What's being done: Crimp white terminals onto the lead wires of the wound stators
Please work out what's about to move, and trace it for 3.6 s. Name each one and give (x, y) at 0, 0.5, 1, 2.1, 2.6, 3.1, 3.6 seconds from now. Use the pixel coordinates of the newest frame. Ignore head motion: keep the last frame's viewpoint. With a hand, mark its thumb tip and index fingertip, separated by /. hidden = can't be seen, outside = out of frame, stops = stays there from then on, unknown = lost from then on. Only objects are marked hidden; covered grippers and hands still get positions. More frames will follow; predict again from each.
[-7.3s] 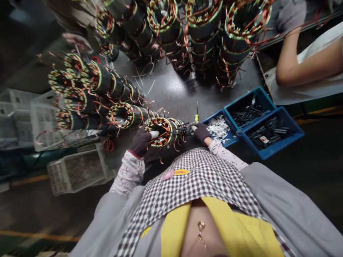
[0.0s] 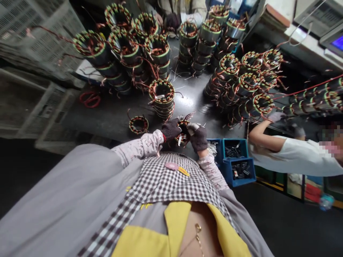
left hand: (180, 128)/(184, 119) (181, 140)/(186, 129) (187, 140)/(186, 138) (180, 138)/(175, 132) (184, 128)/(183, 122) (180, 142)/(182, 129) (185, 144)/(186, 132)
right hand: (188, 128)/(186, 127) (196, 126)/(197, 125) (191, 123)/(190, 121) (181, 130)/(180, 125) (183, 131)/(182, 124) (212, 147)/(210, 145) (213, 154)/(212, 152)

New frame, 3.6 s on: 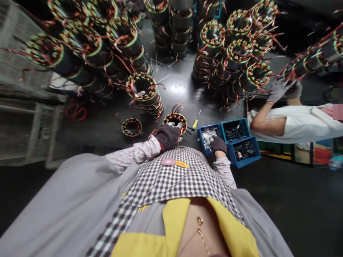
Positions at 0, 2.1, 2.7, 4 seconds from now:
wound stator with lead wires: (175, 124) (128, 124) stops
left hand: (181, 138)/(180, 125) (140, 130)/(140, 118) (181, 132)/(179, 128) (175, 132)/(173, 130)
right hand: (213, 141)/(212, 139) (185, 123)/(186, 123) (186, 117)/(186, 117) (176, 122)/(173, 118)

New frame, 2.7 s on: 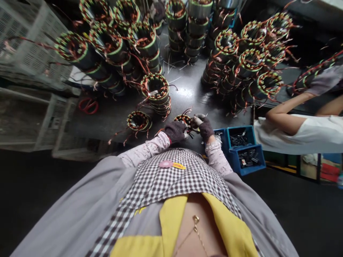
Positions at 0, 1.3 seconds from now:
right hand: (194, 118)/(193, 118) (183, 123)/(181, 119)

